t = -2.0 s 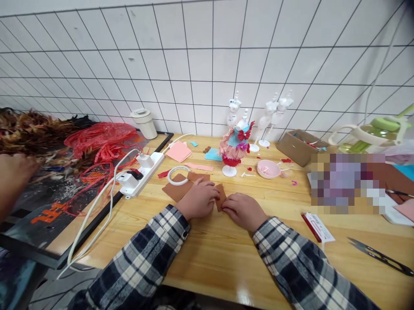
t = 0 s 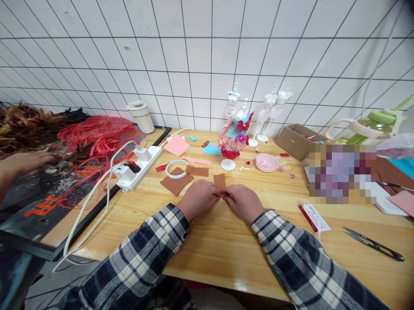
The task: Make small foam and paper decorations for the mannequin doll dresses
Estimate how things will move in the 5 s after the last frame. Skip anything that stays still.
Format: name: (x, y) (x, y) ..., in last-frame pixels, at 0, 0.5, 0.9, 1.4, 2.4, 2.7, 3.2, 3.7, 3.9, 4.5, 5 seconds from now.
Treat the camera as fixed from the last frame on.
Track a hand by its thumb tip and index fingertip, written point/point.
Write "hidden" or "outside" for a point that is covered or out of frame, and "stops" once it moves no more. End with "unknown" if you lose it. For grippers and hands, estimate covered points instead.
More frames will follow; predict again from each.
small brown paper strip: (220, 183) (222, 184) (223, 184) (222, 186) (225, 188) (224, 190) (224, 189) (223, 190) (223, 191) stops

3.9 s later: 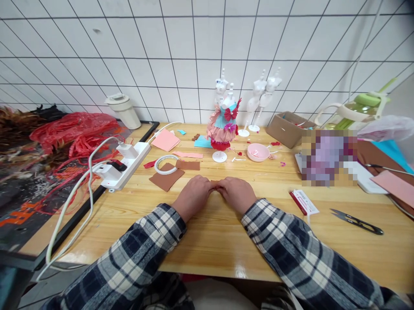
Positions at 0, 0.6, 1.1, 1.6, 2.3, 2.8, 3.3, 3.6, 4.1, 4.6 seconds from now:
left hand: (215, 189)/(216, 189) (215, 189)/(216, 191) (215, 189)/(215, 192) (216, 193)/(217, 187) (214, 188)/(214, 190) (208, 183)/(208, 183) (208, 182)/(207, 182) (211, 181)/(209, 183) (217, 184)/(214, 185) (216, 184)/(214, 185)
right hand: (218, 189)/(218, 190) (218, 189)/(218, 191) (219, 189)/(219, 190) (219, 188)/(219, 190) (218, 188)/(219, 191) (249, 177)/(253, 176) (253, 176)/(254, 179) (220, 183)/(221, 186) (216, 182)/(218, 187) (215, 182)/(217, 187)

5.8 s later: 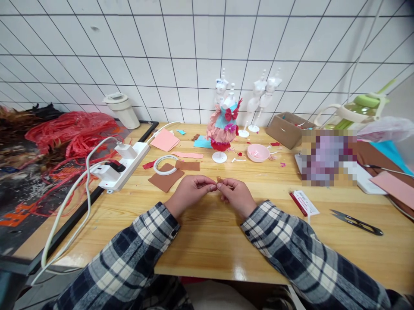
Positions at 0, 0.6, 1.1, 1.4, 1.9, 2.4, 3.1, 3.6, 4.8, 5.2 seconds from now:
small brown paper strip: (219, 181) (217, 180) (218, 198) (215, 190) (217, 177) (214, 202) (215, 188) (216, 187) (213, 191) (214, 191)
left hand: (218, 188)/(217, 187) (215, 184)/(213, 183) (212, 197)/(215, 200) (211, 191)/(210, 195) (217, 181)/(213, 181) (212, 203)/(215, 207) (211, 189)/(213, 191) (214, 188)/(213, 189) (214, 194)/(214, 191) (212, 194)/(214, 192)
right hand: (217, 185)/(218, 191) (216, 186)/(218, 187) (219, 194)/(218, 196) (218, 191)/(220, 193) (218, 183)/(219, 184) (217, 198)/(215, 200) (215, 186)/(215, 187) (216, 189)/(217, 187) (218, 190)/(214, 189) (218, 192)/(212, 191)

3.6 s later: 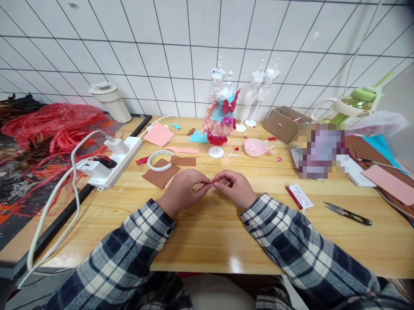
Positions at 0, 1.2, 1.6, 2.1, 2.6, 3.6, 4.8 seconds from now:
small brown paper strip: (213, 183) (210, 187) (210, 187) (212, 183) (210, 185) (209, 182) (205, 176)
black thread snips: (349, 214) (349, 214) (349, 214) (349, 214) (349, 214) (349, 214) (211, 181)
left hand: (210, 184)/(210, 185) (210, 190)/(211, 187) (209, 190)/(211, 188) (206, 188)/(208, 186) (208, 189)/(207, 188) (207, 185)/(209, 185) (207, 178)/(204, 179)
right hand: (213, 185)/(213, 183) (214, 186)/(211, 185) (215, 188)/(209, 186) (210, 195)/(208, 173) (213, 187)/(214, 185) (341, 207)/(337, 197) (211, 184)/(211, 191)

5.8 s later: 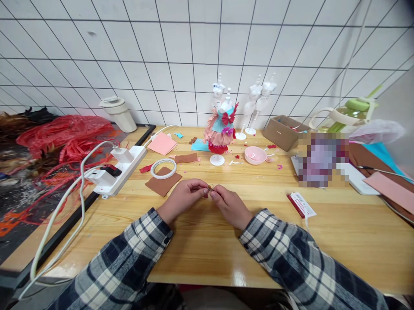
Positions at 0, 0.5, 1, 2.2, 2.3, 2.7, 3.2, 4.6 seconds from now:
small brown paper strip: (210, 189) (211, 189) (210, 188) (212, 181) (214, 183) (212, 189) (213, 185) (213, 185)
black thread snips: (213, 192) (215, 191) (221, 183) (229, 188) (225, 189) (226, 192) hidden (218, 190)
left hand: (212, 191)/(209, 191) (212, 192)/(210, 191) (211, 191)/(212, 190) (214, 188)/(214, 182) (215, 187)/(217, 183) (213, 194)/(214, 192) (211, 189)/(211, 190) (213, 189)/(213, 187)
right hand: (211, 194)/(212, 200) (212, 192)/(213, 202) (217, 186)/(215, 190) (216, 186)/(218, 188) (214, 188)/(216, 189) (212, 194)/(212, 186) (219, 186)/(215, 191) (218, 186)/(217, 198)

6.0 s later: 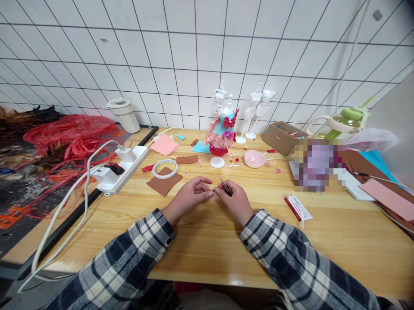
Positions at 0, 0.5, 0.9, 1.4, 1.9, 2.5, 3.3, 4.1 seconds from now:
left hand: (215, 195)/(212, 185) (218, 199)/(215, 201) (215, 195)/(213, 197) (215, 197)/(217, 197) (215, 193)/(213, 189) (212, 188)/(209, 188) (215, 192)/(211, 181) (217, 196)/(210, 183)

